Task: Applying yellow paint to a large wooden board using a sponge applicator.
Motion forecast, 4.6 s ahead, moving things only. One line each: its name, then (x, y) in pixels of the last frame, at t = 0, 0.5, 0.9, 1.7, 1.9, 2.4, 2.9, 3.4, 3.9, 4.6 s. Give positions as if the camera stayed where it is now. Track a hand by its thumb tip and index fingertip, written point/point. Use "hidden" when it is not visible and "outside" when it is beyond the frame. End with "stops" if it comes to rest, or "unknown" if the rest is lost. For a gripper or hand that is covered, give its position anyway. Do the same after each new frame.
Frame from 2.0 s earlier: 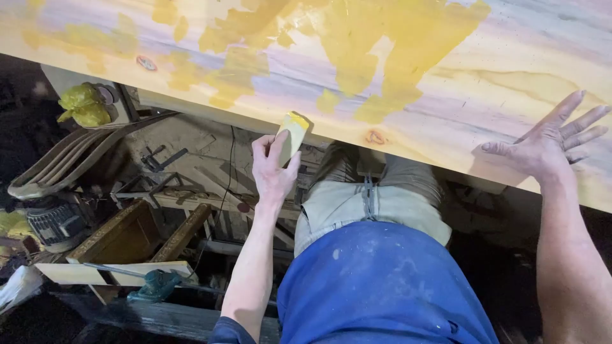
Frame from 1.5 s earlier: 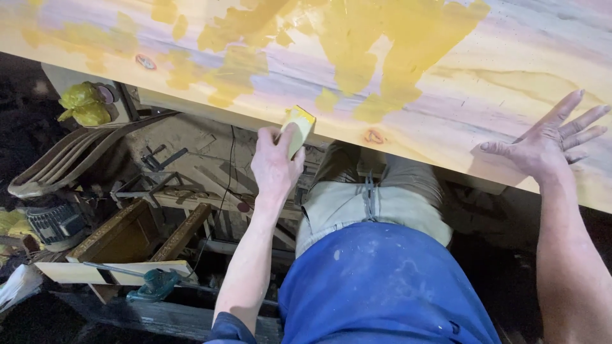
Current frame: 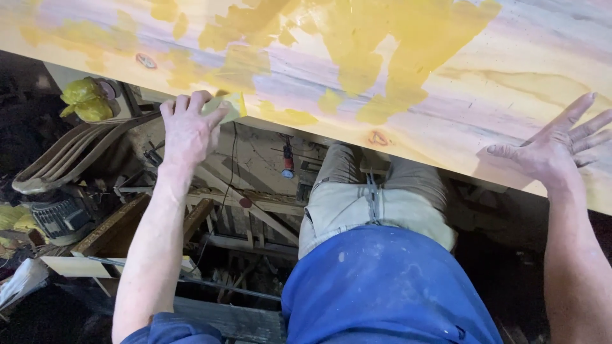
pale yellow flat scraper applicator: (228, 106) (320, 119) (334, 140) (420, 137) (395, 148) (401, 148) (396, 156) (332, 139) (343, 130) (304, 140)
left hand: (217, 125)/(226, 106) (298, 132)/(329, 126) (330, 159)/(336, 137) (416, 150)/(418, 148) (392, 142)/(387, 152) (395, 149)/(395, 137) (403, 175)/(389, 144) (339, 159)/(328, 134) (341, 148)/(337, 121) (309, 153)/(303, 129)
right hand: (482, 145)/(593, 99) (481, 149)/(591, 101) (475, 146)/(584, 98) (470, 146)/(583, 94) (471, 146)/(584, 95) (472, 146)/(583, 95) (472, 147)/(583, 94) (466, 143)/(582, 97) (474, 147)/(587, 100) (479, 147)/(588, 102)

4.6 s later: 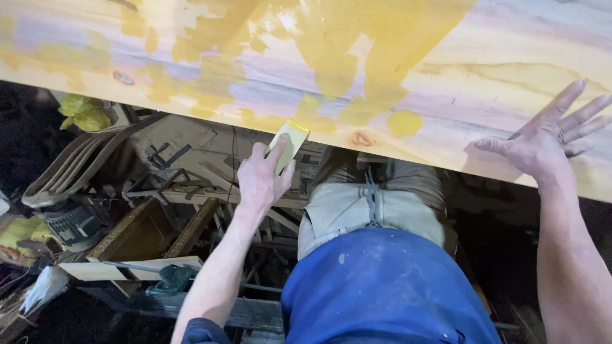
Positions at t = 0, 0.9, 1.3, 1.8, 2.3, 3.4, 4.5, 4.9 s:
pale yellow flat scraper applicator: (289, 143) (285, 138) (243, 133) (226, 116) (252, 85) (260, 102) (243, 73) (252, 108)
left hand: (295, 156)/(286, 133) (291, 156)/(281, 131) (249, 149)/(238, 129) (235, 132)/(219, 109) (265, 105)/(250, 80) (274, 125)/(253, 101) (228, 103)/(239, 70) (249, 130)/(238, 104)

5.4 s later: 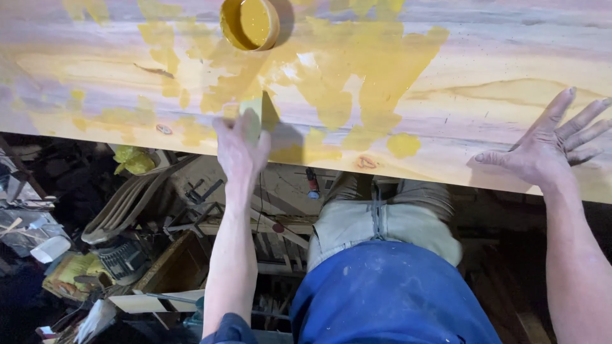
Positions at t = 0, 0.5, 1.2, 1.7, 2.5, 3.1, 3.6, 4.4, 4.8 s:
pale yellow flat scraper applicator: (251, 115) (249, 103) (245, 97) (306, 129) (339, 127) (248, 35) (259, 15) (240, 73) (255, 64)
left hand: (259, 135)/(244, 119) (262, 125)/(254, 110) (251, 113)/(250, 106) (313, 147)/(311, 137) (350, 138)/(345, 138) (241, 61)/(235, 73) (248, 24)/(244, 25) (235, 87)/(237, 84) (258, 85)/(251, 70)
right hand: (472, 155)/(574, 94) (471, 153)/(576, 92) (469, 155)/(568, 90) (472, 157)/(571, 88) (466, 155)/(566, 89) (467, 158)/(567, 88) (467, 159)/(566, 90) (469, 157)/(568, 90) (581, 142)/outside

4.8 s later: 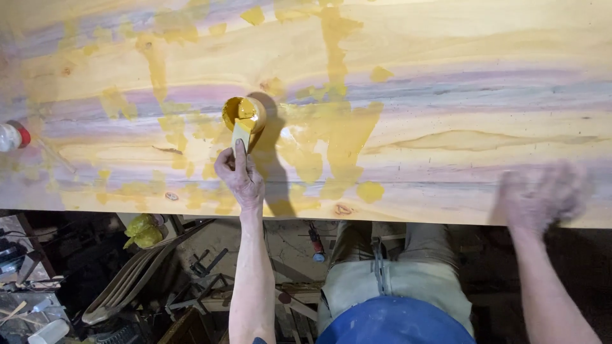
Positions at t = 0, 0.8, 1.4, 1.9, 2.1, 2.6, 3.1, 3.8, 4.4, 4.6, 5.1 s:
pale yellow flat scraper applicator: (241, 139) (371, 150) (387, 139) (378, 137) (383, 123) (377, 125) (408, 129) (374, 176) (393, 185) (414, 153) (373, 172)
left hand: (245, 154)/(237, 143) (369, 166)/(371, 147) (384, 145)/(381, 122) (376, 145)/(367, 126) (392, 139)/(371, 112) (384, 143)/(368, 123) (414, 143)/(393, 136) (383, 189)/(362, 167) (402, 198)/(384, 175) (424, 167)/(400, 145) (382, 183)/(370, 165)
right hand: (517, 176)/(564, 163) (576, 153)/outside (578, 155)/outside (577, 156)/outside (579, 156)/outside (573, 157)/(610, 156) (570, 154)/(606, 155) (563, 155)/(601, 156) (566, 156)/(603, 156) (567, 156)/(606, 155) (571, 157)/(610, 155)

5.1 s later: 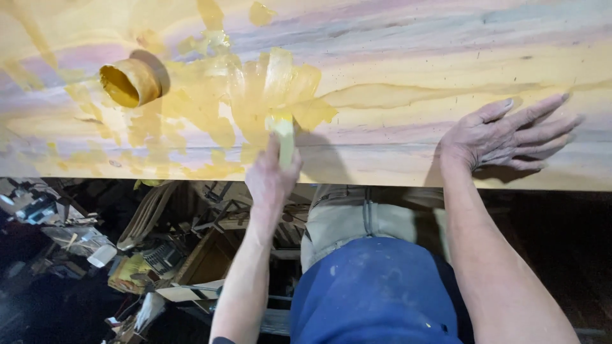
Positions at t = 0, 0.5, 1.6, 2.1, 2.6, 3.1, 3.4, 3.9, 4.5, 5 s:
pale yellow flat scraper applicator: (283, 139) (287, 145) (327, 151) (307, 108) (238, 155) (305, 137) (290, 148) (290, 129) (264, 158) (317, 151)
left hand: (294, 150)/(278, 132) (298, 155)/(289, 160) (339, 158)/(321, 164) (321, 109)/(310, 133) (237, 129)/(227, 148) (313, 139)/(318, 160) (301, 151)/(279, 144) (301, 144)/(285, 127) (275, 165)/(255, 152) (330, 165)/(309, 148)
right hand: (517, 102)/(565, 99) (518, 105)/(567, 101) (527, 106)/(574, 99) (530, 101)/(577, 95) (532, 98)/(578, 93) (531, 96)/(576, 89) (532, 97)/(577, 89) (531, 97)/(578, 89) stops

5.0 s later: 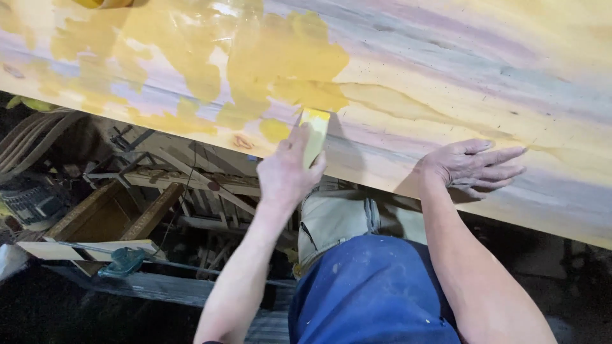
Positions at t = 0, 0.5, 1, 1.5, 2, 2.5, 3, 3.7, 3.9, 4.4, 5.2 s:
pale yellow flat scraper applicator: (314, 135) (317, 128) (322, 134) (312, 148) (335, 136) (339, 125) (321, 152) (318, 157) (306, 164) (320, 148) (308, 152)
left hand: (323, 152)/(305, 128) (324, 147)/(308, 121) (329, 153)/(317, 126) (312, 166)/(308, 140) (322, 137)/(316, 148) (316, 150)/(328, 122) (329, 167)/(307, 154) (324, 173)/(309, 147) (309, 181)/(299, 155) (320, 169)/(313, 139) (307, 167)/(294, 150)
right hand: (491, 146)/(524, 154) (490, 148)/(523, 156) (489, 148)/(523, 154) (486, 148)/(521, 154) (488, 149)/(522, 156) (489, 148)/(520, 155) (486, 147)/(521, 154) (486, 146)/(520, 154) (487, 145)/(522, 153) (489, 143)/(522, 152) (453, 153)/(502, 147)

